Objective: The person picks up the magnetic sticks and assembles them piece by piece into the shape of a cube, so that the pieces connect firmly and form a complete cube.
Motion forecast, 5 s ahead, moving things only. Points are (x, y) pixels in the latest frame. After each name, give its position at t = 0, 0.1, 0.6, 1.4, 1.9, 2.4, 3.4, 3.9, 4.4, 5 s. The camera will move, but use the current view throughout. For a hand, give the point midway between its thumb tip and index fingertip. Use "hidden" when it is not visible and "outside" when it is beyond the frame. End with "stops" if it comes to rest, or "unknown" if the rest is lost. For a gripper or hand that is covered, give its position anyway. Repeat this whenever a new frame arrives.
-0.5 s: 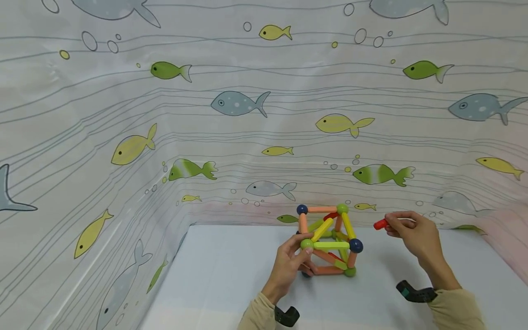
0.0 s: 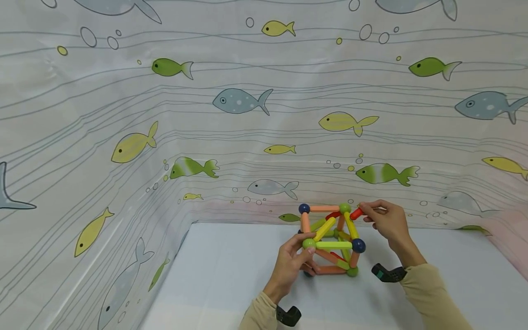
short red magnetic stick: (356, 214) (354, 213) (343, 210) (339, 213) stops
right hand: (358, 206) (355, 206) (345, 202) (339, 205) (340, 207) (340, 208) (346, 212) (354, 225) (359, 227) (380, 226)

